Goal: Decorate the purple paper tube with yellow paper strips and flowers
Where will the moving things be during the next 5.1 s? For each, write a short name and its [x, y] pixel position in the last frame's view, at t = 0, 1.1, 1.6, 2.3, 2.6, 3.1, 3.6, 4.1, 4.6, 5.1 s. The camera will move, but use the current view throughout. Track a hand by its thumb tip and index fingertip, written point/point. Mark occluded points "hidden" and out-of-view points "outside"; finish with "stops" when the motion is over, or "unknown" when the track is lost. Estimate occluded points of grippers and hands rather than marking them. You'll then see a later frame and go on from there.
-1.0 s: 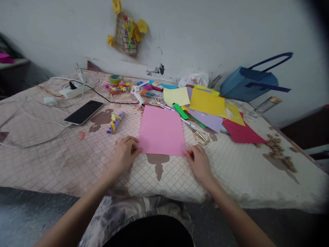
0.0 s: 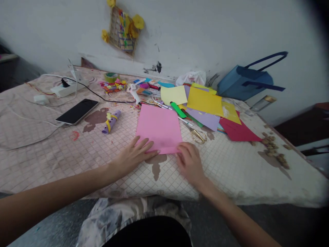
pink paper sheet: [159, 128] [159, 130] [160, 129] [159, 129] [159, 129] [158, 124] [157, 121] stops
gold-handled scissors: [195, 134] [195, 134] [195, 134] [195, 134] [194, 132] [199, 130] [196, 145] [195, 149] stops
left hand: [143, 155]/[160, 152] [117, 161]/[132, 148] [150, 169]/[161, 154] [130, 160]/[138, 143] [136, 127]/[136, 124] [143, 117]/[143, 114] [162, 136]/[165, 132] [164, 138]/[165, 140] [171, 146]/[184, 146] [172, 146]/[184, 144]
right hand: [178, 155]/[174, 148] [181, 172]/[180, 154] [189, 168]/[191, 149] [200, 154]/[193, 147] [194, 134]/[198, 132] [199, 134]/[201, 134] [198, 155]/[197, 146] [196, 155]/[199, 150] stops

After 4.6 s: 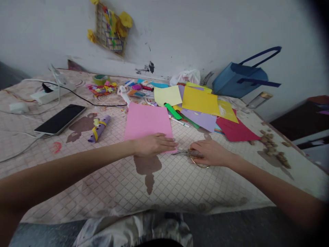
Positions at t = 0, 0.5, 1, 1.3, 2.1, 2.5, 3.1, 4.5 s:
gold-handled scissors: [191, 153] [191, 154] [191, 154] [191, 154] [189, 154] [188, 155] [188, 154] [183, 155]
right hand: [193, 159]/[193, 152] [195, 159]/[195, 154] [195, 160]/[195, 154] [194, 160]/[196, 154] [192, 160]/[194, 154] [191, 161]/[193, 154] [191, 161]/[193, 153] [186, 162]/[189, 154]

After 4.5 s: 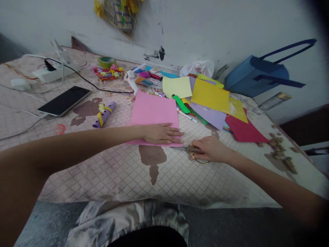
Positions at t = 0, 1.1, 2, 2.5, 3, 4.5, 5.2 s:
gold-handled scissors: [189, 150] [186, 149] [184, 150] [182, 150] [179, 149] [172, 149] [174, 149]
left hand: [171, 145]/[184, 144] [171, 144]/[183, 143] [166, 141]/[178, 140] [161, 142]/[172, 142] [161, 142]/[173, 142] [159, 140]/[172, 138] [149, 146]/[164, 143]
right hand: [191, 157]/[195, 149] [188, 157]/[193, 149] [186, 158]/[191, 150] [183, 158]/[184, 147] [180, 159]/[184, 148] [174, 159]/[178, 147] [176, 159]/[180, 148]

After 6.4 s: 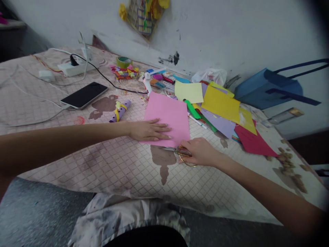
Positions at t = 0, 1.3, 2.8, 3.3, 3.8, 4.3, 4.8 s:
gold-handled scissors: [178, 151] [174, 150] [166, 148] [162, 148] [159, 147] [157, 146] [157, 146]
right hand: [180, 160]/[183, 149] [177, 159]/[181, 149] [167, 158]/[172, 147] [164, 158]/[169, 146] [161, 157]/[167, 145] [159, 156]/[165, 145] [158, 155]/[163, 144]

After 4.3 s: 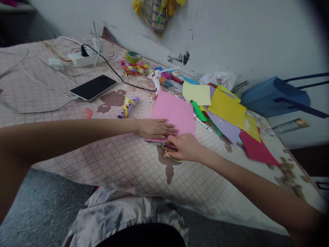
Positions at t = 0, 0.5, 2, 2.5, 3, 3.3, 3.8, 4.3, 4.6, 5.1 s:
pink paper sheet: [173, 117] [173, 117] [196, 115] [206, 112] [217, 108] [220, 109] [226, 108] stops
gold-handled scissors: [164, 145] [163, 145] [227, 107] [233, 106] [231, 107] [229, 108] [225, 109] [202, 123] [209, 122] [209, 122]
pink paper strip: hidden hidden hidden [175, 110] [177, 112] [178, 114] [182, 119] [173, 116] [179, 129] [174, 119]
left hand: [165, 140]/[178, 138] [165, 140]/[179, 138] [173, 139]/[175, 137] [193, 127]/[194, 120] [195, 122]/[193, 117] [193, 121]/[190, 118] [177, 119]/[169, 122] [169, 118]/[165, 121] [175, 129]/[169, 132] [163, 103]/[162, 102]
right hand: [165, 155]/[171, 145] [164, 154]/[169, 143] [215, 110]/[218, 110] [222, 109]/[227, 109] unknown

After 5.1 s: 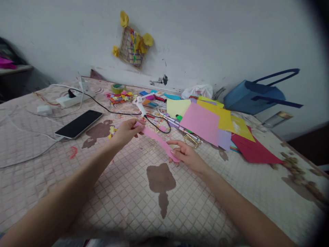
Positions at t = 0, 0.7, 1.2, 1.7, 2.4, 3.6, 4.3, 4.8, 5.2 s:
left hand: [145, 127]/[145, 126] [160, 143]/[165, 136] [164, 145]/[167, 144] [168, 152]/[165, 152] [165, 149]/[162, 150] [167, 150]/[162, 153] [168, 150]/[162, 153] [166, 148]/[162, 153] [163, 142]/[161, 151]
right hand: [172, 152]/[168, 145] [170, 155]/[165, 152] [168, 152]/[168, 154] [165, 155]/[168, 156] [165, 155]/[167, 158] [166, 153]/[166, 157] [164, 155]/[163, 160] [163, 158]/[162, 161] [166, 152]/[166, 159]

